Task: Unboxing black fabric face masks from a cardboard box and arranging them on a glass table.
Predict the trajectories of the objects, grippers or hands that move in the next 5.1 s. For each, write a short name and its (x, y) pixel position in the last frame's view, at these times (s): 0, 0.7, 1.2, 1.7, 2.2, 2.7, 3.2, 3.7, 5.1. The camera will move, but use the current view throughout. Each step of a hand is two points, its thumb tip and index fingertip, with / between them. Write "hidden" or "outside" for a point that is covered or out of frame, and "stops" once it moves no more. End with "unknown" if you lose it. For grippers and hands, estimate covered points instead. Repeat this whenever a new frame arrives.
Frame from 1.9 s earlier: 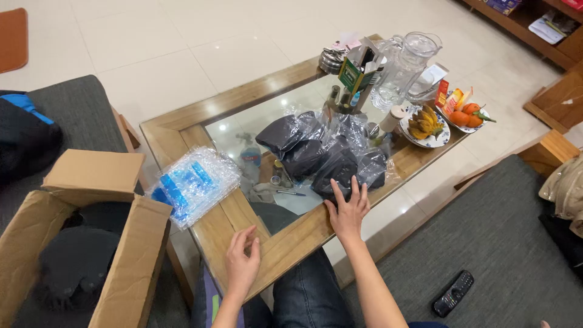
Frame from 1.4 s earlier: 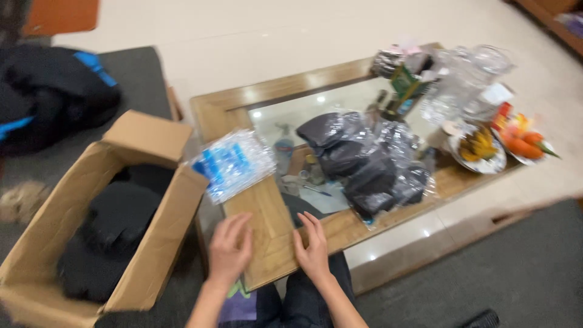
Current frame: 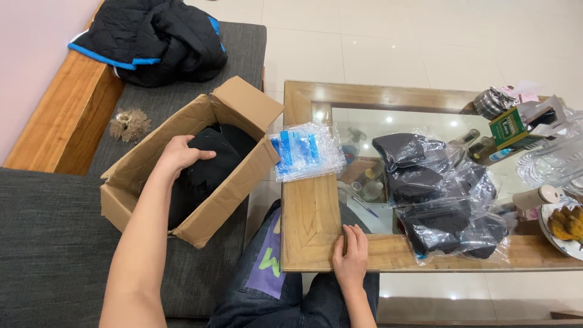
stack of black face masks: (210, 155) (307, 202) (345, 235) (344, 235) (345, 234) (362, 223) (336, 224) (328, 222) (324, 226)
black face mask: hidden hidden hidden hidden hidden hidden hidden (348, 218) (371, 230)
left hand: (213, 156)/(206, 148) (305, 211)/(298, 187) (343, 245)/(347, 215) (345, 248)/(351, 216) (339, 240)/(358, 227) (341, 238)/(337, 223) (341, 240)/(340, 229) (337, 238)/(334, 231) (331, 242)/(330, 229)
right hand: (344, 237)/(345, 227) (330, 242)/(358, 215) (349, 247)/(362, 235) (348, 252)/(365, 227) (351, 249)/(364, 227) (366, 235)/(379, 230) (355, 237)/(374, 218) (352, 241)/(351, 232) (373, 244)/(383, 234)

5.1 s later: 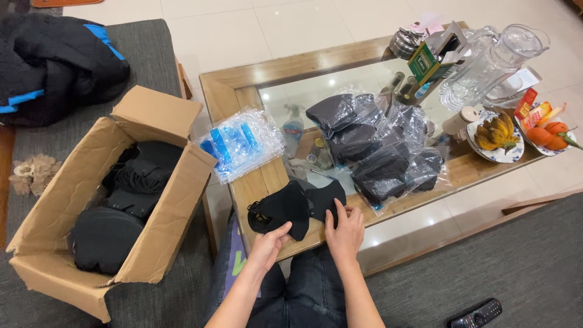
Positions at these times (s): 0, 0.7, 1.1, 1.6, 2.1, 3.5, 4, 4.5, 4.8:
black face mask: hidden hidden (290, 204) (290, 204) (323, 202) (328, 202) stops
left hand: (291, 225)/(288, 212) (291, 227)/(286, 216) (291, 227)/(285, 219) (292, 227)/(287, 216) (285, 222)/(275, 209) (290, 225)/(283, 211) (289, 225)/(284, 216) stops
right hand: (330, 212)/(336, 200) (307, 217)/(308, 198) (299, 223)/(298, 213) (310, 223)/(310, 216) (338, 209)/(339, 208) (303, 218)/(309, 196) (300, 218)/(300, 218) (300, 221)/(306, 203) (298, 220)/(298, 203)

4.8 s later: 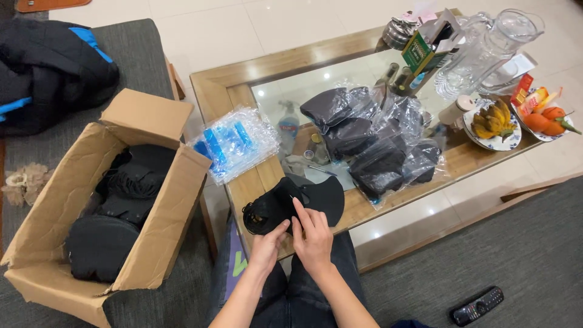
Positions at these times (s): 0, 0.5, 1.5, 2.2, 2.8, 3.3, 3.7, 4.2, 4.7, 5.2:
black face mask: hidden hidden (287, 202) (320, 198) (321, 198) (329, 197) (329, 197) (329, 197) (329, 197) hidden
black face mask: hidden hidden hidden hidden hidden hidden hidden (293, 203) (292, 204) (320, 198)
left hand: (287, 223)/(284, 215) (288, 225)/(285, 216) (286, 223)/(280, 214) (282, 222)/(272, 207) (286, 224)/(276, 207) (287, 224)/(280, 209) (287, 226)/(280, 211) (286, 225)/(280, 215) (287, 226)/(279, 212) (280, 223)/(267, 204)
right hand: (296, 217)/(295, 200) (293, 216)/(298, 196) (303, 218)/(302, 212) (335, 206)/(340, 201) (333, 206)/(338, 199) (297, 221)/(303, 198) (297, 219)/(303, 196) (296, 222)/(294, 218) (311, 218)/(308, 216) (332, 204)/(335, 205)

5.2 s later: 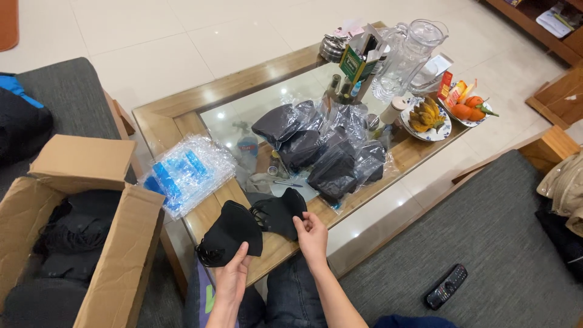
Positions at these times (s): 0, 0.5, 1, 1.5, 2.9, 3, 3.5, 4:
black face mask: hidden hidden hidden hidden (247, 226) (249, 224) (282, 210) (282, 211)
left hand: (246, 246)/(231, 229) (248, 246)/(235, 229) (249, 247)/(236, 229) (250, 247)/(240, 231) (253, 249)/(246, 236) (253, 249)/(246, 236) (247, 246)/(233, 230) (250, 246)/(239, 231)
right hand: (296, 217)/(299, 217) (294, 219)/(301, 206) (291, 222)/(295, 209) (257, 245)/(264, 218) (265, 240)/(265, 236) (270, 238)/(269, 236) (296, 219)/(299, 223) (296, 220)/(301, 211)

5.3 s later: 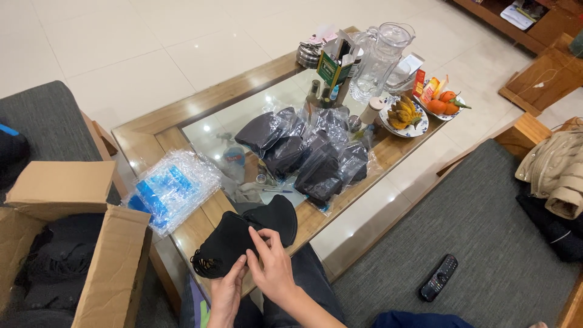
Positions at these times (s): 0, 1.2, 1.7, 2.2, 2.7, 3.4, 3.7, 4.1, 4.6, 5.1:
black face mask: hidden (254, 228) (270, 219) (269, 218) (275, 217) (275, 217) (275, 217) (275, 217) (275, 217) hidden
black face mask: hidden hidden hidden hidden hidden hidden (236, 235) (237, 235) (240, 236) (264, 220)
left hand: (244, 259)/(233, 244) (236, 256)/(225, 241) (238, 257)/(224, 242) (239, 258)/(224, 241) (242, 258)/(236, 247) (243, 259)/(229, 242) (243, 259)/(235, 251) (244, 259)/(236, 246) (241, 259)/(228, 245) (233, 260)/(219, 246)
right hand: (249, 251)/(251, 227) (270, 237)/(274, 235) (286, 228)/(290, 221) (285, 227)/(288, 215) (246, 253)/(253, 227) (251, 251)/(251, 227) (249, 252)/(247, 252) (253, 250)/(250, 246) (264, 243)/(265, 238) (279, 228)/(282, 226)

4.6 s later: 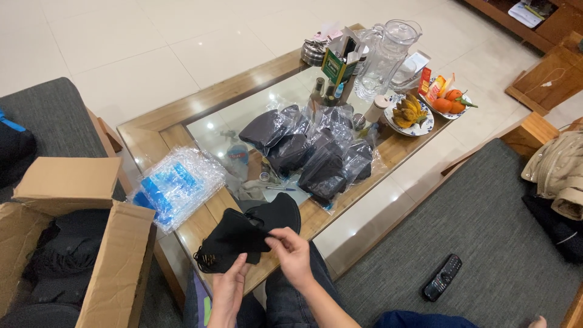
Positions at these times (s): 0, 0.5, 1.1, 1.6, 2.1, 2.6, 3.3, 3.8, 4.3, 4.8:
black face mask: (244, 232) (268, 217) (273, 220) (273, 223) (269, 225) (269, 225) (269, 225) hidden hidden hidden
black face mask: hidden hidden hidden hidden hidden (232, 241) (249, 235) (273, 220) stops
right hand: (268, 240)/(268, 235) (283, 225)/(285, 223) (288, 226)/(292, 219) (287, 229)/(291, 219) (261, 244)/(255, 229) (249, 259)/(246, 248) (272, 242)/(273, 242) (286, 230)/(290, 222) (286, 231)/(289, 219) (255, 251)/(260, 225)

